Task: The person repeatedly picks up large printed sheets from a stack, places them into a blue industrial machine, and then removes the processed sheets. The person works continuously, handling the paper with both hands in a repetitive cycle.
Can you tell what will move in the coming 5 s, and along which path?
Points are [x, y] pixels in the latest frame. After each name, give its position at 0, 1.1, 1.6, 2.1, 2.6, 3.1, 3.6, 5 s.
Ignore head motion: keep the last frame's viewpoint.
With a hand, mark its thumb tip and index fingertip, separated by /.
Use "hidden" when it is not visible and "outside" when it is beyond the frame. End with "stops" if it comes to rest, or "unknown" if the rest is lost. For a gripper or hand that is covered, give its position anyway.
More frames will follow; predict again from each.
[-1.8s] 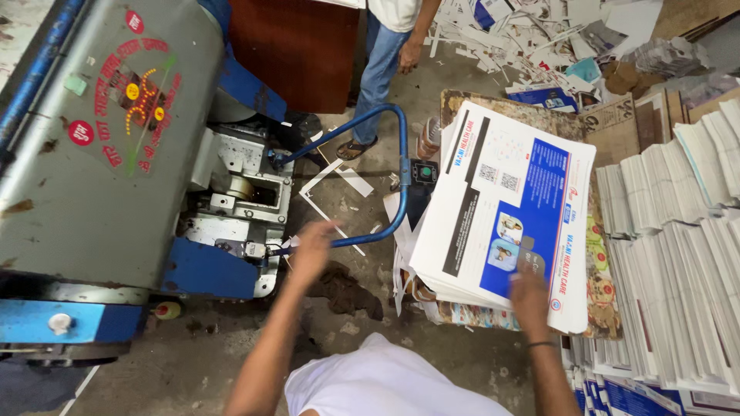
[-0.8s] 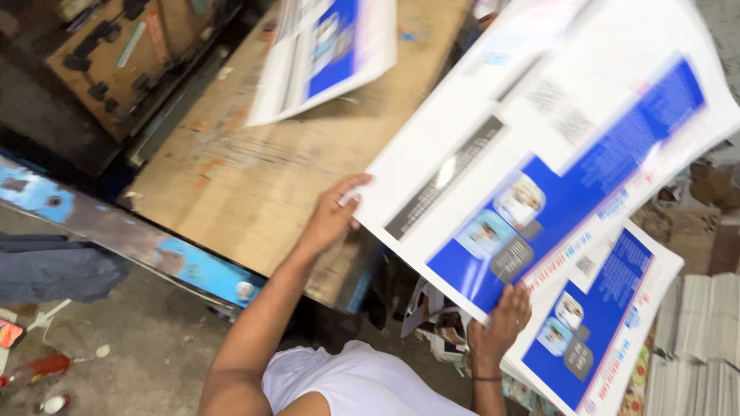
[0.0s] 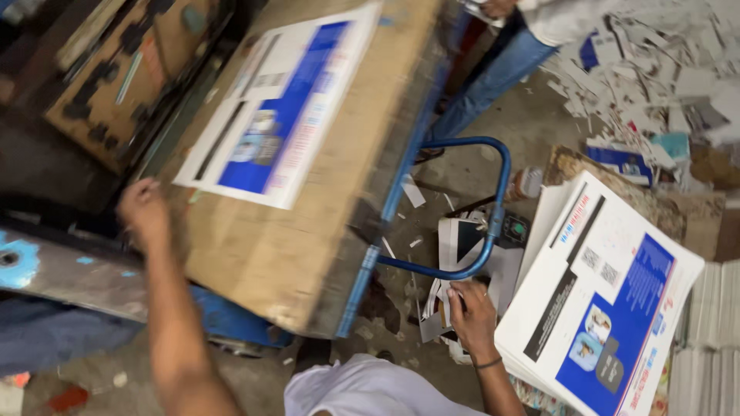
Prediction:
blue and white printed sheet: [601, 303] [604, 297] [624, 276] [463, 232] [602, 293] [597, 285] [614, 294] outside
left hand: [151, 180]/[149, 176] [525, 317]/[518, 283] [540, 372]/[562, 335] [407, 337]/[404, 315] [469, 349]/[468, 336] [493, 308]/[494, 298] [552, 318]/[566, 284] [109, 225]/[114, 214]
right hand: [452, 289]/[454, 285] [519, 376]/[546, 355] [534, 364]/[568, 349] [552, 295]/[544, 282] [587, 415]/[592, 390] [566, 368]/[600, 356] [542, 382]/[571, 360] [517, 339]/[529, 321]

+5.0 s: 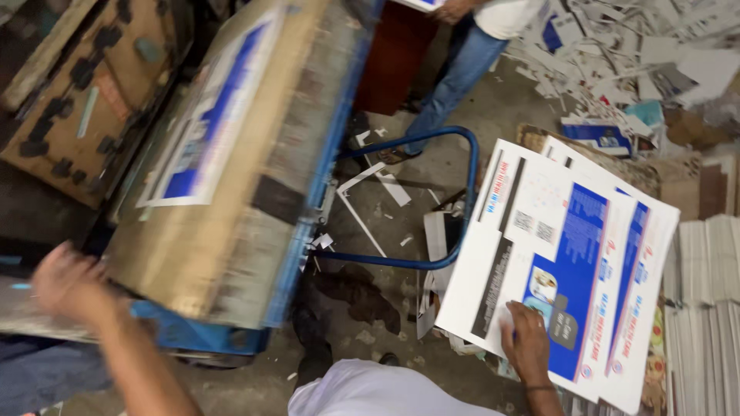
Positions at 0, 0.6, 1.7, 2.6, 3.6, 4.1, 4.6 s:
blue and white printed sheet: [538, 263] [560, 278] [396, 126] hidden hidden [347, 41] [347, 41]
blue and white printed sheet: hidden hidden [576, 265] [576, 265] [602, 289] [522, 130] [297, 124]
left hand: [67, 256]/[71, 245] [439, 301]/[438, 283] [262, 207]/[262, 191] [99, 287]/[88, 275] [544, 299]/[543, 270] [333, 216]/[338, 198] [190, 196]/[186, 187]
right hand: [500, 322]/[510, 303] [612, 365]/[611, 346] [432, 274]/[420, 240] [440, 339]/[438, 327] [535, 371]/[567, 355] [499, 300]/[507, 270] [382, 241]/[378, 226]

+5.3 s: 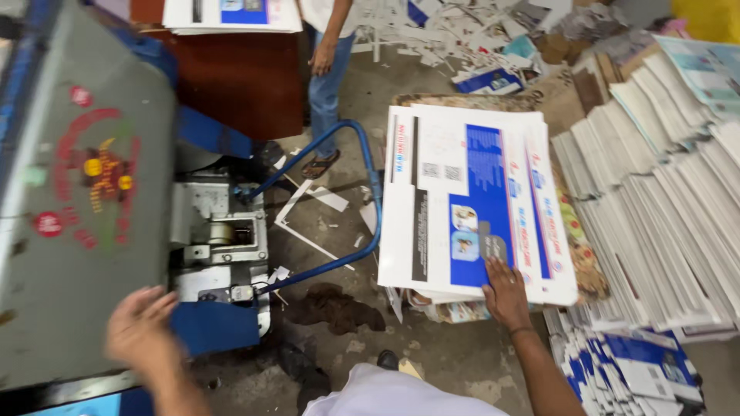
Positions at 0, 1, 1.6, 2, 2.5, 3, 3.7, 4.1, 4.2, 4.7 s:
blue and white printed sheet: [453, 199] [422, 167] [183, 172] [110, 183] stops
blue and white printed sheet: hidden [514, 188] [514, 188] [514, 188] [494, 185] [472, 182] [411, 94] [222, 159] [216, 162] hidden
blue and white printed sheet: hidden hidden hidden hidden hidden hidden [448, 213] [448, 213] [448, 213] [449, 193]
left hand: [148, 308]/[140, 294] [315, 270]/[317, 239] [106, 275]/[105, 266] outside [174, 298]/[177, 287] [409, 246]/[386, 229] [246, 240]/[249, 221] [117, 262]/[116, 257] [100, 268]/[98, 262] outside
right hand: [483, 284]/[486, 260] [436, 286]/[457, 258] [265, 249]/[241, 230] [383, 232]/[380, 227] [534, 236]/[566, 236] [466, 283]/[481, 250] [410, 264]/[408, 232] [269, 237]/[247, 219] [273, 245]/[259, 229] [431, 278]/[447, 247]

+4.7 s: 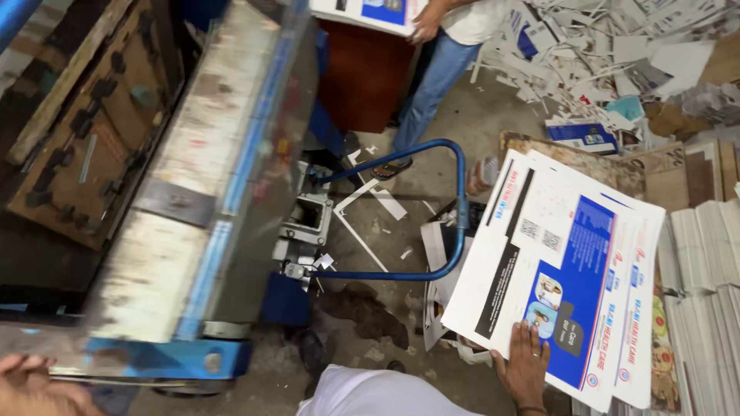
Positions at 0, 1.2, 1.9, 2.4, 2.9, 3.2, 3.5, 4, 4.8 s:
blue and white printed sheet: [538, 266] [627, 277] [268, 166] hidden hidden hidden hidden [263, 96] [263, 96]
blue and white printed sheet: hidden [535, 259] [535, 259] [535, 259] [550, 264] [566, 275] [565, 266] [396, 156] [365, 24]
left hand: [32, 332]/[37, 319] [524, 335]/[538, 303] [177, 243]/[176, 235] [34, 327]/[29, 318] [413, 301]/[425, 286] [485, 307]/[470, 281] [537, 327]/[539, 285] [262, 250]/[263, 235] [40, 316]/[38, 311]
right hand: [492, 345]/[517, 319] [543, 373]/[585, 355] [334, 265]/[324, 245] [437, 326]/[436, 320] [600, 356]/[599, 334] [551, 359]/[576, 335] [525, 362]/[550, 339] [436, 297]/[423, 269] [424, 323]/[420, 314]

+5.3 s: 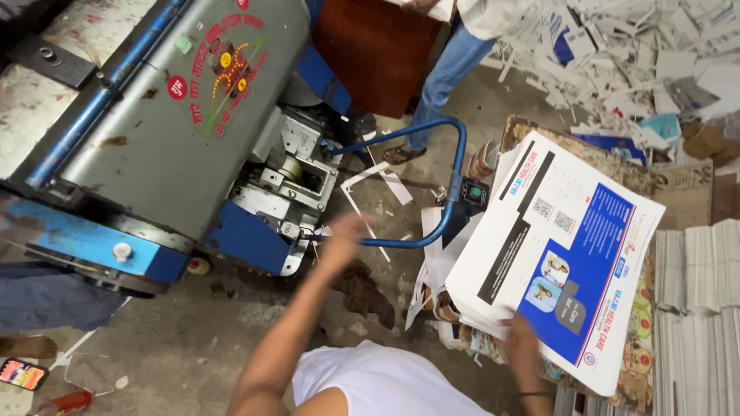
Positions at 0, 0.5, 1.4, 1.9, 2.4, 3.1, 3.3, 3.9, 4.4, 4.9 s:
blue and white printed sheet: [555, 254] [563, 247] [284, 84] [202, 68] stops
blue and white printed sheet: hidden hidden [506, 201] [506, 201] [549, 248] [563, 245] [561, 189] [266, 74] outside outside
blue and white printed sheet: hidden hidden hidden hidden hidden hidden [560, 262] [560, 262] [560, 262] [548, 248]
left hand: [356, 231]/[367, 224] [484, 270]/[481, 241] [185, 142]/[187, 133] [79, 120]/[75, 116] [325, 211]/[335, 199] [492, 260]/[502, 222] [432, 216]/[451, 184] [184, 142]/[185, 136] [44, 145]/[39, 133] [347, 206]/[359, 194]
right hand: [509, 326]/[505, 308] [476, 322]/[502, 301] [318, 176]/[307, 153] [401, 233]/[404, 229] [465, 318]/[464, 303] [487, 317]/[516, 300] [479, 299]/[519, 289] [319, 182]/[311, 156] [397, 236]/[400, 232] [501, 305]/[497, 294]

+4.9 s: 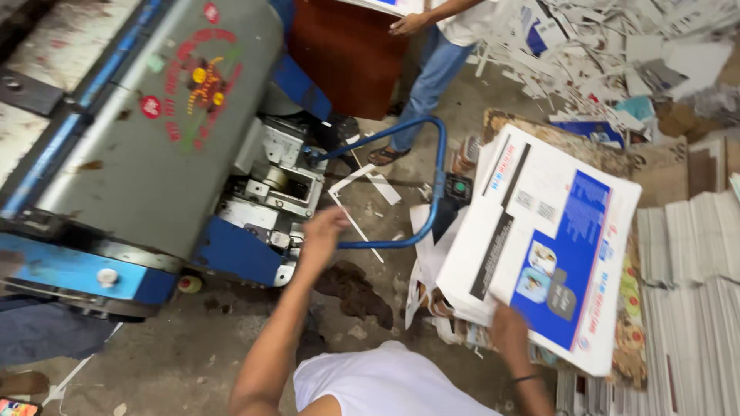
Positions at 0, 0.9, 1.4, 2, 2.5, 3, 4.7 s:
blue and white printed sheet: [538, 243] [534, 178] [286, 113] hidden hidden hidden outside
blue and white printed sheet: hidden [533, 247] [533, 247] [533, 247] [512, 228] [522, 215] hidden
left hand: [334, 226]/[345, 213] [392, 236]/[408, 211] [177, 175]/[180, 167] [194, 154]/[189, 142] [341, 240]/[351, 227] [440, 249]/[438, 222] [108, 210]/[106, 195]
right hand: [496, 309]/[491, 298] [469, 304]/[500, 287] [316, 204]/[303, 180] [376, 288]/[375, 286] [532, 310]/[544, 296] [446, 303]/[468, 280] [384, 311]/[378, 306]

